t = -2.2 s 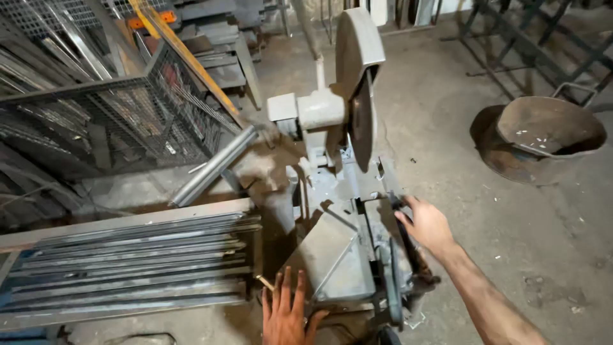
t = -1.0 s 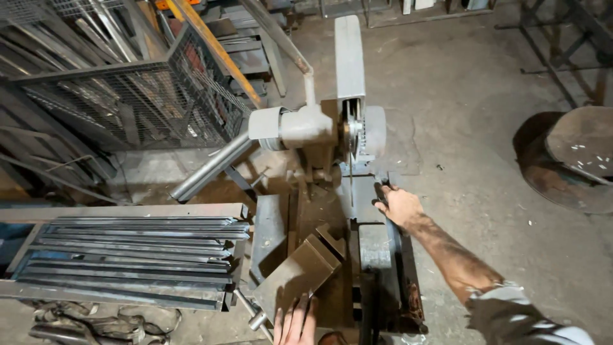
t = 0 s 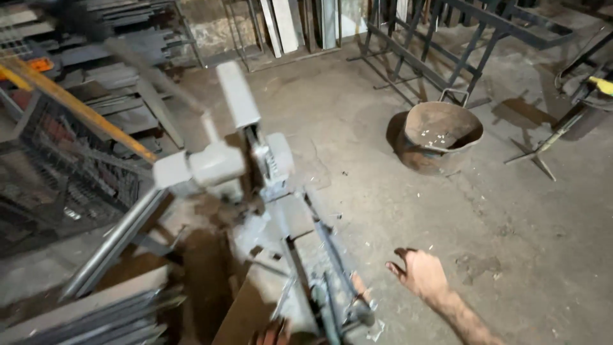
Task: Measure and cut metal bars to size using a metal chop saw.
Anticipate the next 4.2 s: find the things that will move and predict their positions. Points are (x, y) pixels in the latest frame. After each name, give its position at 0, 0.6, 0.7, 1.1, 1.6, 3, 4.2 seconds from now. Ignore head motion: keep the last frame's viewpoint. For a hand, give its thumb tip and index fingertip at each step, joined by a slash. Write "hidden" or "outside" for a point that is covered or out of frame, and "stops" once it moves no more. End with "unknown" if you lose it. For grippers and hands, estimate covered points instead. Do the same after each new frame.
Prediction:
long flat steel bar: hidden hidden hidden hidden outside (177, 321) (189, 237)
left hand: (300, 344)/(284, 321) outside outside outside outside (210, 344)/(209, 344) (239, 255)/(244, 253)
right hand: (387, 263)/(398, 254) outside outside outside outside outside outside

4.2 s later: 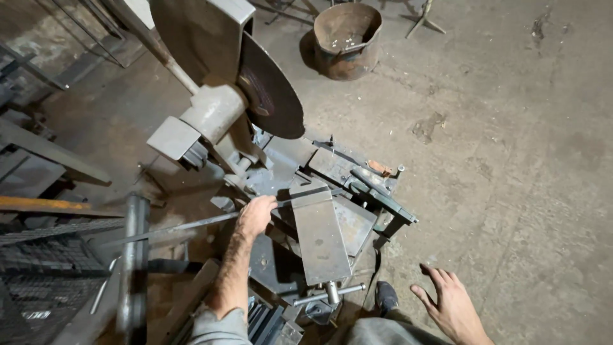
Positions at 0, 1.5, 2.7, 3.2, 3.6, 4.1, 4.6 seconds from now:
long flat steel bar: (216, 219) (242, 208) stops
left hand: (273, 207)/(275, 203) (341, 191)/(342, 183) (337, 189)/(338, 182) (338, 188)/(339, 183) (336, 190)/(339, 184) stops
right hand: (413, 288)/(426, 270) (356, 295)/(358, 286) (343, 282)/(328, 297) (335, 295)/(335, 286) (343, 276)/(330, 301) (323, 305)/(348, 301) (327, 293)/(328, 302)

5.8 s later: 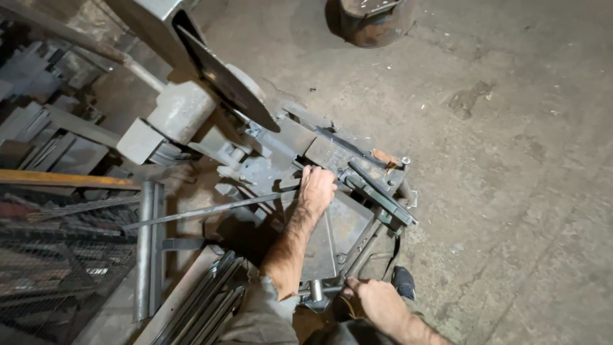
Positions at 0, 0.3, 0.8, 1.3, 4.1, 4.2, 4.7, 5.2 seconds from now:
long flat steel bar: (230, 205) (228, 203) (224, 204) (248, 200) stops
chop saw head with lever: (199, 56) (199, 56) (199, 56) (199, 56) hidden (193, 73) (308, 110) (342, 138)
steel vise T-handle: (316, 290) (314, 289) (312, 289) (308, 302) hidden hidden (437, 329) hidden
short dark steel bar: (372, 184) (372, 184) (372, 184) (372, 184) (372, 184) (372, 184) (397, 171) (396, 174)
left hand: (334, 183)/(333, 178) (333, 183)/(334, 177) (326, 185)/(322, 175) (245, 274)/(270, 278) unknown
right hand: (348, 290)/(353, 283) (342, 286)/(344, 283) (352, 287)/(351, 287) (356, 286)/(359, 288) (398, 209)/(392, 212) (384, 206)/(381, 210) (415, 174)/(418, 189) (408, 171)/(403, 184)

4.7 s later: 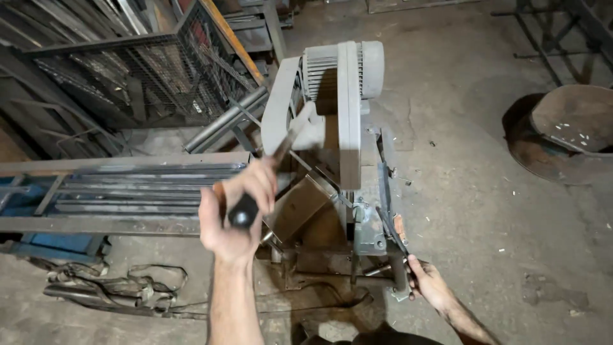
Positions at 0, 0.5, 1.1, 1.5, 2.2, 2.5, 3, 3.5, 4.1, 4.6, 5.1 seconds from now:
chop saw head with lever: (349, 115) (356, 156) (359, 162) (361, 163) (381, 184) (410, 196) (435, 201) (437, 195) (436, 193) (443, 192) (446, 191)
short dark steel bar: (393, 233) (382, 225) (383, 232) (378, 233) (382, 227) (381, 225) (384, 223) stops
left hand: (200, 185)/(263, 212) (283, 260)/(296, 251) (299, 246)/(276, 206) (306, 243)/(279, 221) (312, 240)/(278, 241) (312, 246)/(277, 255) (304, 249)/(279, 264) stops
right hand: (411, 259)/(403, 271) (403, 245)/(391, 250) (397, 242)/(389, 238) (387, 240)/(380, 237) (391, 230)/(392, 233) (387, 225)/(388, 227) (385, 221)/(385, 223) (386, 222)/(387, 226) stops

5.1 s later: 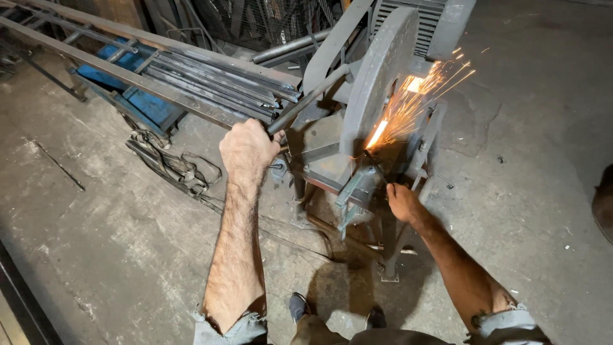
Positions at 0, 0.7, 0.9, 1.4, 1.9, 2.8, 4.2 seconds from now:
chop saw head with lever: (380, 81) (378, 84) (378, 84) (378, 85) (377, 85) (372, 88) (370, 96)
short dark steel bar: (379, 170) (388, 180) (387, 178) (382, 171) (383, 170) (384, 169) hidden
left hand: (285, 135)/(258, 140) (284, 136)/(257, 143) (283, 136)/(257, 143) (282, 137)/(257, 145) (282, 138)/(258, 143) (277, 144)/(259, 145) outside
right hand: (388, 184)/(390, 192) (390, 183)/(390, 194) (390, 183)/(391, 193) (388, 184)/(391, 173) (390, 186)/(393, 176) (396, 188)/(393, 168) outside

